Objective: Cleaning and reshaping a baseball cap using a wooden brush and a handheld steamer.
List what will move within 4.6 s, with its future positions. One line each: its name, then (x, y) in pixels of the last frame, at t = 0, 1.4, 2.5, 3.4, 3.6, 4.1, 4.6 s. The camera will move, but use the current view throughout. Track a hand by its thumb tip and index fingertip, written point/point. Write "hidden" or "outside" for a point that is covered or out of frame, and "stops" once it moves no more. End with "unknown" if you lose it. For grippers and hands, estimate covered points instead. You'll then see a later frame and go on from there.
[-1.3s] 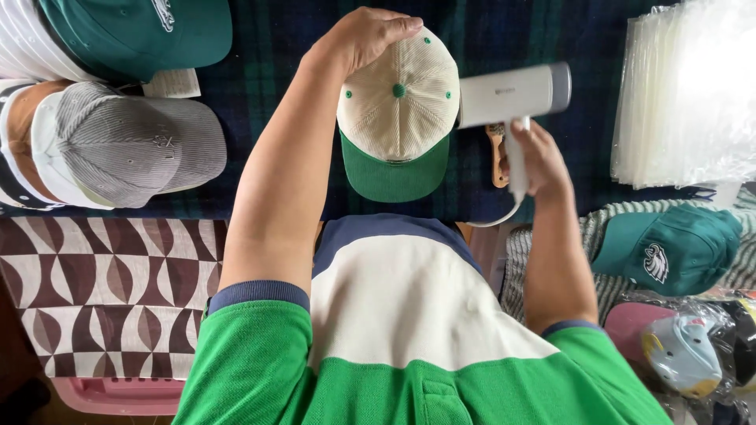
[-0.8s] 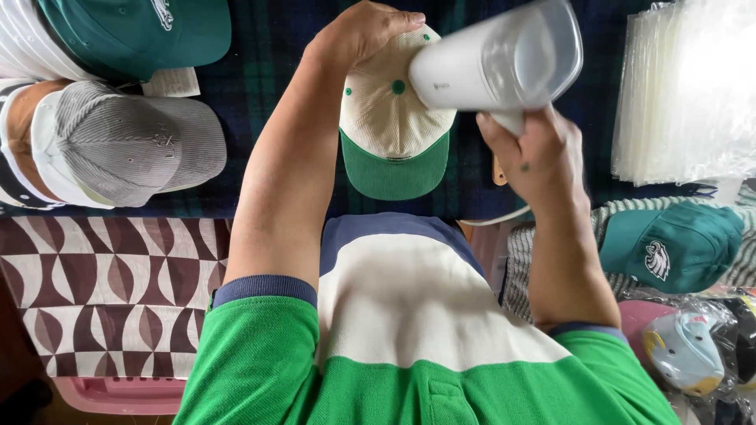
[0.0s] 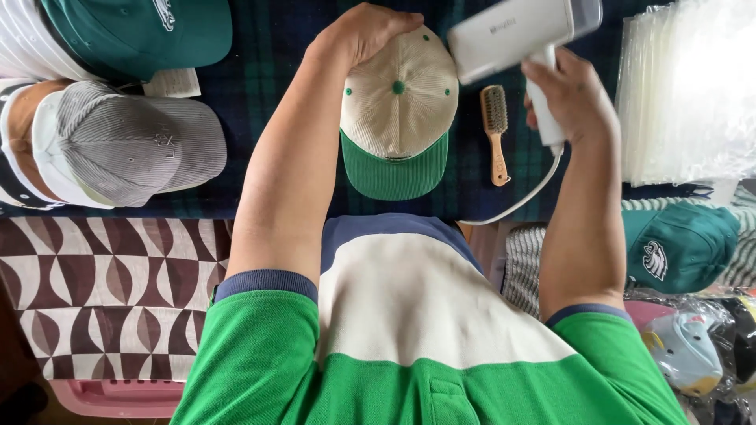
white handheld steamer: (523, 35) (277, 17) (446, 17) (441, 17) (482, 20) (475, 19) (362, 26)
left hand: (423, 15)/(413, 22) (288, 70)/(253, 23) (382, 46)/(392, 13) (381, 48)/(382, 20) (410, 41)/(414, 19) (404, 43)/(406, 24) (322, 75)/(312, 52)
right hand: (524, 65)/(527, 73) (399, 104)/(446, 52) (393, 105)/(471, 56) (392, 103)/(475, 54) (392, 104)/(473, 55) (392, 104)/(483, 56) (394, 102)/(485, 52)

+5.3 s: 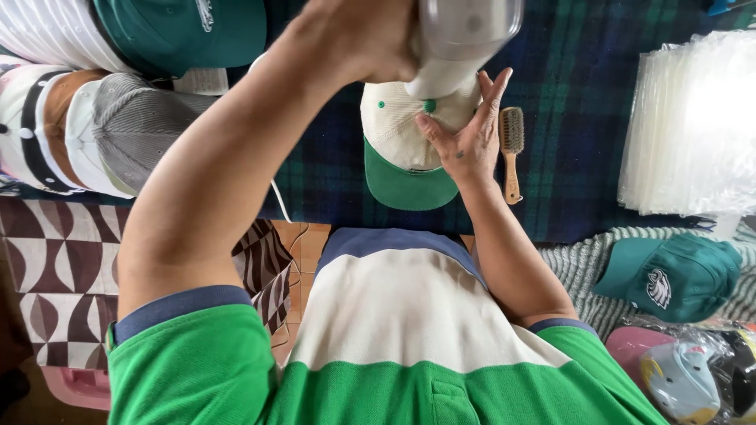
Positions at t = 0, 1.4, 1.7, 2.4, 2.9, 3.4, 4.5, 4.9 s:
white handheld steamer: (461, 41) (410, 38) (472, 33) (465, 18) (361, 28) (508, 31) (343, 42) (460, 38)
left hand: (396, 74)/(399, 42) (373, 87)/(362, 58) (409, 65)/(412, 49) (435, 39)/(433, 16) (345, 72)/(332, 69) (430, 59)/(432, 52) (329, 87)/(316, 88) (400, 73)/(394, 45)
right hand: (421, 120)/(510, 74) (415, 119)/(475, 69) (413, 121)/(476, 72) (412, 121)/(507, 68) (413, 120)/(505, 66) (414, 121)/(499, 73) (433, 107)/(465, 63) (463, 96)/(463, 64)

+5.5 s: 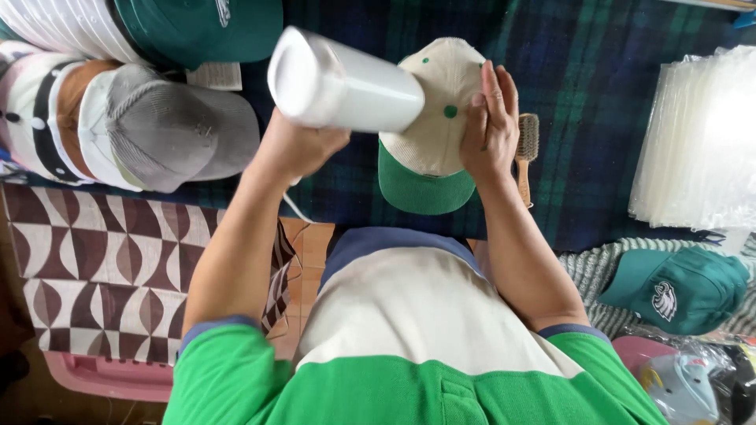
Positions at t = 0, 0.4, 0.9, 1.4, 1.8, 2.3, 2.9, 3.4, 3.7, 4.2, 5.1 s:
white handheld steamer: (343, 91) (330, 132) (333, 141) (444, 71) (336, 135) (333, 87) (312, 107) (420, 57) (490, 49) (516, 52) hidden
left hand: (343, 130)/(336, 107) (341, 161)/(340, 152) (346, 168)/(340, 150) (401, 117)/(385, 92) (337, 162)/(328, 139) (334, 121)/(336, 109) (319, 139)/(315, 129) (381, 105)/(366, 73) (425, 75)/(435, 38) (434, 71)/(445, 41) unknown
right hand: (482, 100)/(488, 65) (487, 98)/(491, 65) (484, 99)/(491, 66) (482, 100)/(481, 77) (484, 100)/(488, 67) (485, 101)/(491, 68) (482, 102)/(489, 69) (487, 85)/(486, 59) (513, 83)/(501, 54) (518, 90)/(516, 67) (507, 84)/(503, 63)

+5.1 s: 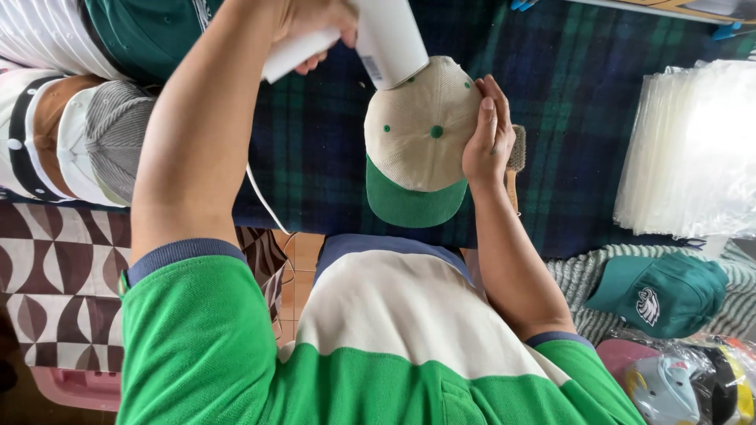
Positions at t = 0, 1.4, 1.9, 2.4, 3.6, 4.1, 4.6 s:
white handheld steamer: hidden (497, 70) (527, 62) hidden (413, 131) (350, 211) (371, 204)
right hand: (491, 102)/(487, 79) (499, 104)/(473, 84) (501, 105)/(481, 84) (492, 97)/(473, 79) (464, 94)/(461, 62) (455, 92)/(459, 61) (454, 89)/(460, 60)

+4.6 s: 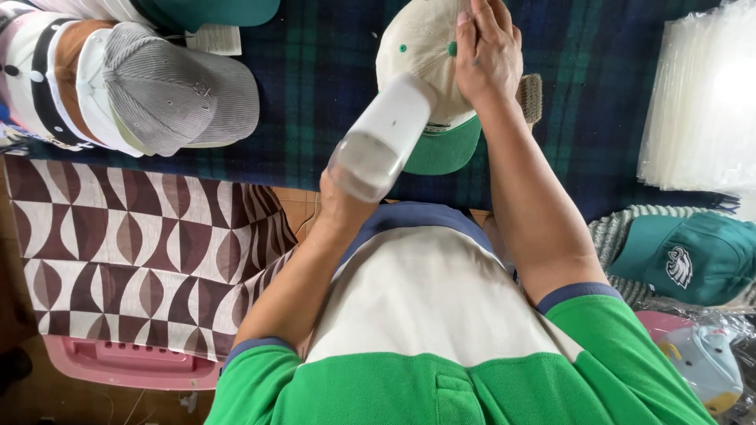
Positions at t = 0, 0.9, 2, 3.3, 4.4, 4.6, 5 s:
white handheld steamer: (380, 138) (376, 121) (433, 43) (334, 73) (559, 120) (525, 155) (529, 94)
left hand: (390, 160)/(364, 118) (400, 135)/(388, 98) (400, 91)/(381, 71) (343, 109)/(335, 97) (451, 51)/(454, 30) outside outside
right hand: (466, 15)/outside (457, 9)/outside (457, 20)/outside (476, 6)/outside (520, 159)/(522, 175) (510, 186)/(508, 199) (512, 143)/(526, 142)

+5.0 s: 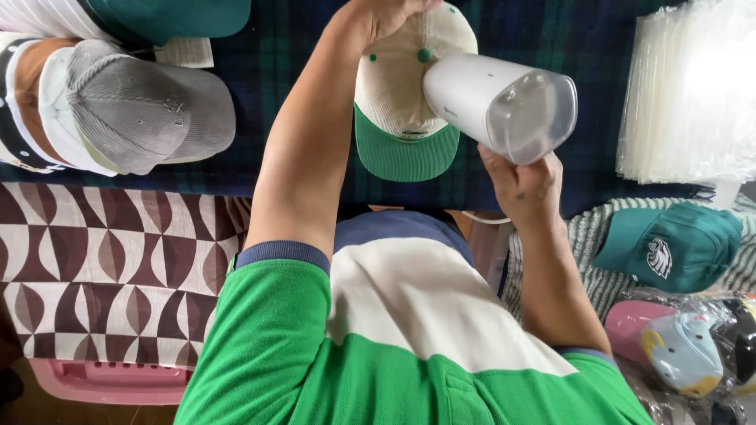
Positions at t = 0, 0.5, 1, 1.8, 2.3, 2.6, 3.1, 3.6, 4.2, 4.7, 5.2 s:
white handheld steamer: (501, 106) (485, 113) (503, 148) (524, 50) (538, 20) (541, 79) (496, 12) (509, 11) (524, 72) (518, 30) (525, 90)
left hand: (440, 7)/(432, 3) outside/(433, 8) (437, 1)/(432, 9) (438, 0)/(433, 8) outside/(433, 15) outside/(428, 12) outside/(430, 18) outside/(428, 22) outside/(427, 9) stops
right hand: (487, 154)/(501, 153) (475, 161)/(492, 148) (489, 187)/(502, 176) (507, 103)/(516, 105) (535, 48)/(538, 50) (530, 116)/(529, 110) (491, 61)/(509, 36) (530, 24)/(533, 31) (512, 119)/(524, 126) (546, 21)/(531, 42) (532, 108)/(521, 126)

